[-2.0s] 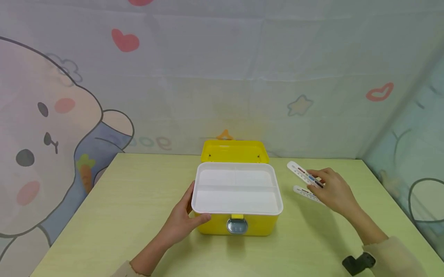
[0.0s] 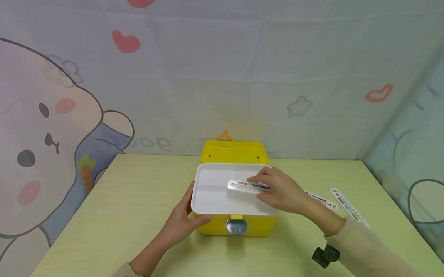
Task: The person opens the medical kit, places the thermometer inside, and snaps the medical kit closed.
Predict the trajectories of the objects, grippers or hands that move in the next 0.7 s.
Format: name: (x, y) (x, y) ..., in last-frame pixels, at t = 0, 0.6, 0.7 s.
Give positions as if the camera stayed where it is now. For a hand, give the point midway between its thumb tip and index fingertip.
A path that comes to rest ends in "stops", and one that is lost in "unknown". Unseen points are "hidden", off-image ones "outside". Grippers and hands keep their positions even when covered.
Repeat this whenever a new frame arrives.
thermometer in white case: (250, 187) (242, 192) (240, 193)
right hand: (249, 186) (241, 190) (239, 191)

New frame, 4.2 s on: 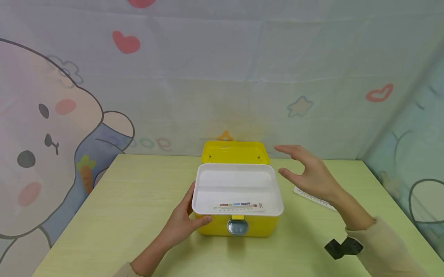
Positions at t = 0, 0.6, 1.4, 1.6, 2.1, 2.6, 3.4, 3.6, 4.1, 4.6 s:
right hand: (272, 159) (300, 151) (309, 160) (311, 165) (311, 176) (310, 183) (307, 191) (307, 191) stops

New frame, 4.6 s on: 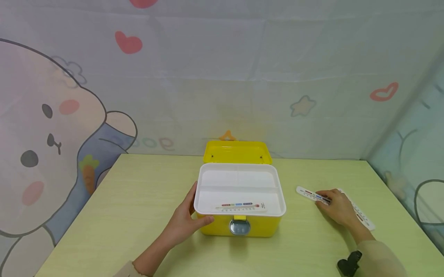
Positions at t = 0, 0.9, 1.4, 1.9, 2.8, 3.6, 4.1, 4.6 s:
thermometer in white case: (318, 197) (318, 196) (318, 194) (318, 184) (312, 172) (305, 168) (297, 168) (287, 171)
right hand: (309, 194) (310, 193) (311, 190) (311, 182) (306, 171) (299, 168) (293, 168) (284, 172)

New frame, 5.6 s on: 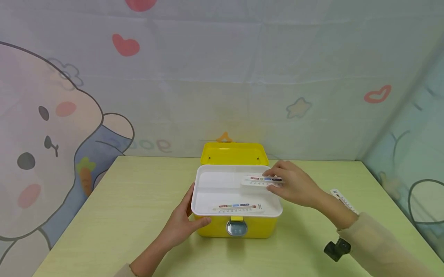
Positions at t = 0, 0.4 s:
thermometer in white case: (264, 181) (254, 185)
right hand: (262, 181) (253, 185)

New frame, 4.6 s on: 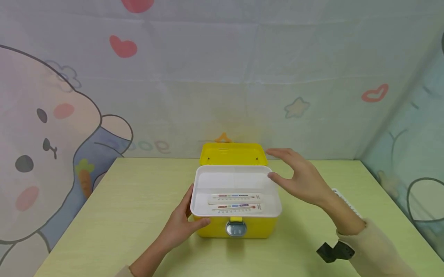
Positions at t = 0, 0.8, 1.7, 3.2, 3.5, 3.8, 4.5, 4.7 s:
right hand: (263, 162) (297, 162) (331, 171) (337, 195) (336, 198) (336, 199) stops

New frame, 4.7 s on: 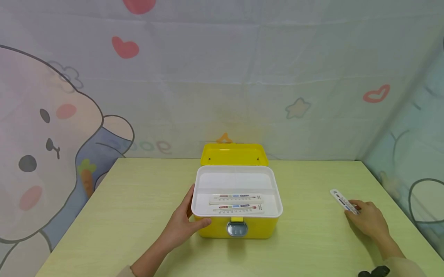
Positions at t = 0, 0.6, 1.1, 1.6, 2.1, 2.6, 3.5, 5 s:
thermometer in white case: (349, 205) (347, 203) (344, 198) (338, 192) (331, 189) (325, 184) (309, 176) (269, 185)
right hand: (338, 202) (337, 200) (335, 196) (330, 191) (323, 188) (317, 184) (303, 177) (267, 185)

